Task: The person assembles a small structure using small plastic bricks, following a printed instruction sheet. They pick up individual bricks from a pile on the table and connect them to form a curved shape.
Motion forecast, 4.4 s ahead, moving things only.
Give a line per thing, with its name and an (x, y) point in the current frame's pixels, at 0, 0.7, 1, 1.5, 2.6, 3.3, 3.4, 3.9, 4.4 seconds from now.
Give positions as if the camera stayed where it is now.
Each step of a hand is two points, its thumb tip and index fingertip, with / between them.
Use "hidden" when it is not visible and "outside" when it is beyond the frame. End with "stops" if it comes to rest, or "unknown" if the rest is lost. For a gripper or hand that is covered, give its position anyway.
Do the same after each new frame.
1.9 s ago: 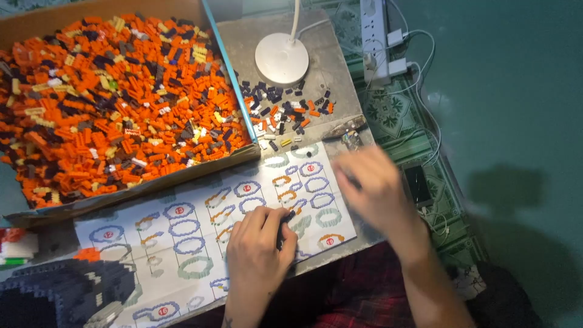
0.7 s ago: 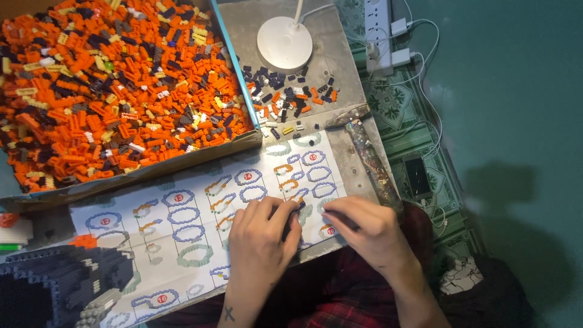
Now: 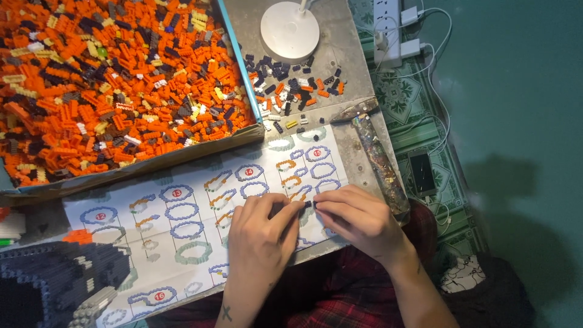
right hand: (315, 214)/(317, 206) (313, 213)/(314, 205) (312, 212)/(314, 203) (313, 209)/(317, 209) (313, 211)/(314, 205) (314, 213)/(311, 206) (314, 208)/(313, 204) (318, 223)/(312, 203) (345, 123)/(341, 116)

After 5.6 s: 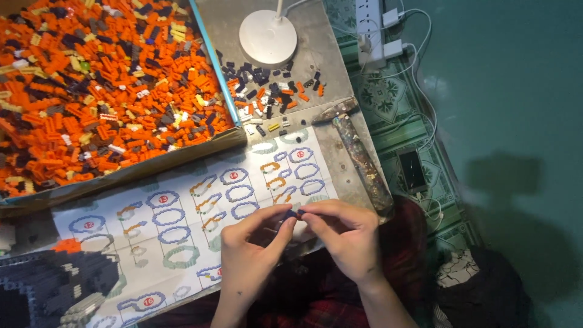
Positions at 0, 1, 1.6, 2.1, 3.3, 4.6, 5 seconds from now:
curved chain of dark bricks: (291, 215) (290, 215) (293, 215) (297, 219) (277, 235) (286, 215) (294, 209)
left hand: (294, 222)/(293, 208) (296, 220)/(295, 210) (295, 222)/(296, 213) (297, 227)/(299, 216) (295, 228)/(295, 222) (293, 212)/(289, 202) (294, 212)/(294, 205)
right hand: (305, 217)/(304, 209) (301, 216)/(299, 210) (300, 217)/(300, 214) (302, 221)/(304, 217) (299, 228)/(299, 224) (264, 77)/(277, 79) (308, 159)/(310, 159)

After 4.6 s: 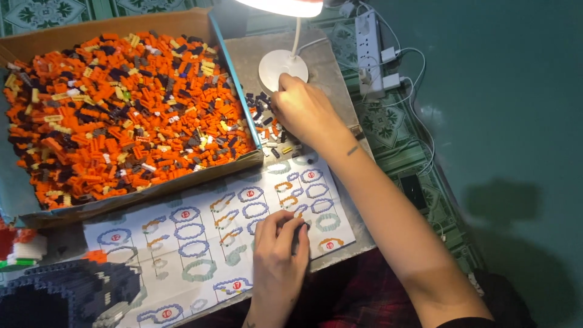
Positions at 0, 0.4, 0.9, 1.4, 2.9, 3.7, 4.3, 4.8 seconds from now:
curved chain of dark bricks: (298, 231) (305, 227) stops
small dark brick: hidden hidden (327, 217) (328, 217) (313, 224) hidden hidden hidden
right hand: (278, 106)/(289, 108) (319, 179)/(321, 179) (331, 223)/(331, 217) (332, 221)/(330, 218) (319, 226)/(318, 223) (318, 234)/(317, 224) (273, 155)/(280, 150) (304, 161)/(300, 160)

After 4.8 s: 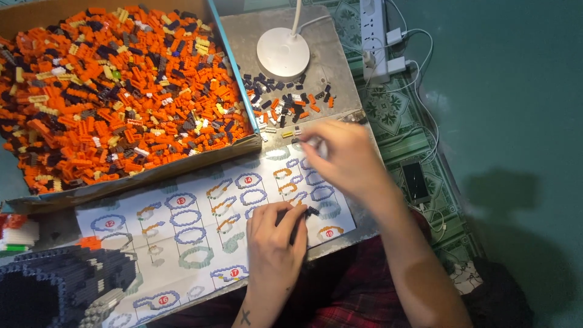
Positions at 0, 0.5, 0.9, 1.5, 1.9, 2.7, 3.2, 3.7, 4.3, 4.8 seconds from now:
curved chain of dark bricks: (307, 212) (310, 212) (313, 210) (314, 210) (313, 210) (310, 210) (309, 209) (293, 212) (306, 208) (310, 207)
small dark brick: (296, 140) (332, 204) (320, 210) (319, 208) hidden hidden hidden hidden hidden hidden
left hand: (301, 220)/(304, 206) (310, 222)/(310, 210) (307, 220)/(310, 210) (306, 220)/(310, 209) (307, 220)/(309, 209) (304, 219)/(303, 209) (303, 220)/(303, 207) (270, 234)/(272, 202) (306, 215)/(300, 202) (308, 216)/(306, 205)
right hand: (303, 147)/(299, 145) (337, 214)/(336, 205) (326, 211)/(325, 207) (325, 211)/(323, 207) (324, 212)/(322, 207) (329, 137)/(324, 129) (294, 97)/(290, 89) (324, 145)/(319, 141) (330, 213)/(329, 207) (328, 210)/(326, 206)

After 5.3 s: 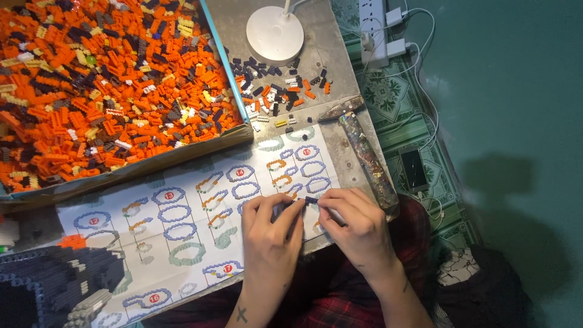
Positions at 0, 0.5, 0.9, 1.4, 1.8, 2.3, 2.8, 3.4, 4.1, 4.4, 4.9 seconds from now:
curved chain of dark bricks: (306, 200) (303, 201) (301, 198) (303, 199) (304, 200) (303, 200) (307, 201) (297, 201) (297, 201) (296, 201) (292, 202)
small dark brick: hidden hidden hidden hidden hidden hidden (332, 207) (319, 204) (318, 205) hidden hidden
left hand: (299, 211)/(300, 198) (298, 212)/(299, 200) (290, 212)/(296, 196) (292, 215)/(296, 199) (292, 214)/(297, 200) (294, 216)/(297, 200) (302, 213)/(305, 199) (305, 216)/(306, 199) (304, 217)/(307, 200) (304, 218)/(306, 198) (282, 209)/(285, 187)
right hand: (324, 204)/(322, 204) (319, 210)/(318, 204) (326, 129)/(320, 125) (261, 66)/(249, 65) (257, 79)/(266, 76) (280, 91)/(270, 87) (335, 217)/(335, 209) (321, 212)/(322, 207) (321, 210)/(320, 207) (322, 207)/(322, 206) (318, 210)/(320, 205)

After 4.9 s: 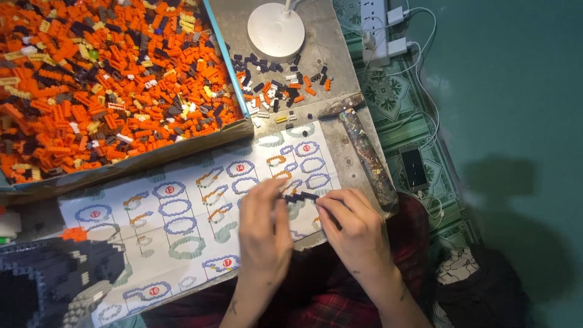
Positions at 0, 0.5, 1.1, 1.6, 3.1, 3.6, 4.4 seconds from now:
curved chain of dark bricks: (291, 197) (281, 204) (275, 189) (271, 177) (258, 170) stops
small dark brick: hidden hidden hidden hidden (322, 205) (300, 210) (284, 217)
left hand: (281, 204)/(285, 181) (265, 229)/(273, 221) (266, 247)/(270, 224) (277, 230)/(268, 216) (280, 226)/(262, 211) (280, 223)/(268, 212) (277, 223)/(269, 211)
right hand: (317, 205)/(319, 200) (319, 208)/(321, 201) (309, 202)/(311, 193) (334, 125)/(327, 121) (327, 208)/(325, 203) (303, 218)/(303, 212) (290, 217)/(288, 213)

